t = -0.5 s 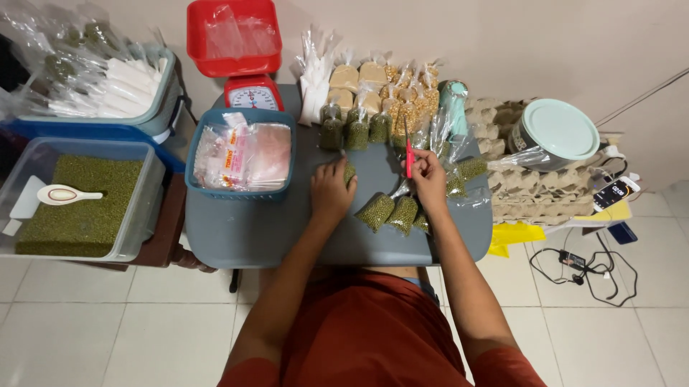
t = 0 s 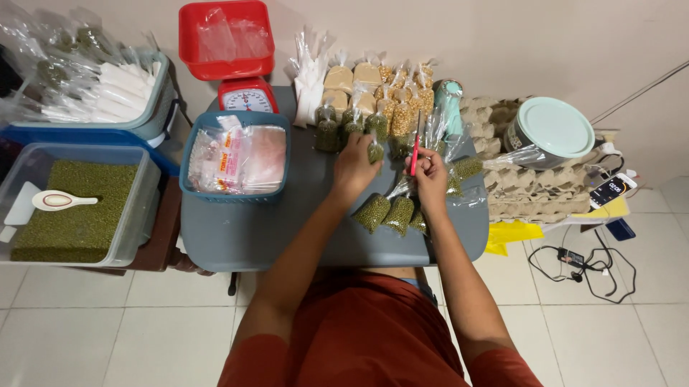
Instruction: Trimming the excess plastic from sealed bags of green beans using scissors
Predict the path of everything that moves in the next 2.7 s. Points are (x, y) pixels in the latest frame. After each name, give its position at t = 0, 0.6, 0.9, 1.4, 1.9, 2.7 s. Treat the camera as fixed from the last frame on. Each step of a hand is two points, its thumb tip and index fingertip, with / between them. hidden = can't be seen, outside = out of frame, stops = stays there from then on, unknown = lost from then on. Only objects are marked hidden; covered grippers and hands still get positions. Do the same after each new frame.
small bag of green beans: (374, 152) (385, 141) (384, 137) (385, 136) (378, 138) (378, 138)
bag of green beans with long plastic tail: (372, 212) (372, 212) (372, 212) (372, 212) (378, 213) (337, 188)
left hand: (381, 162)/(373, 141) (387, 146)/(385, 116) (385, 146)/(381, 107) (386, 144)/(382, 100) (404, 207)/(385, 186) (347, 180)/(327, 168)

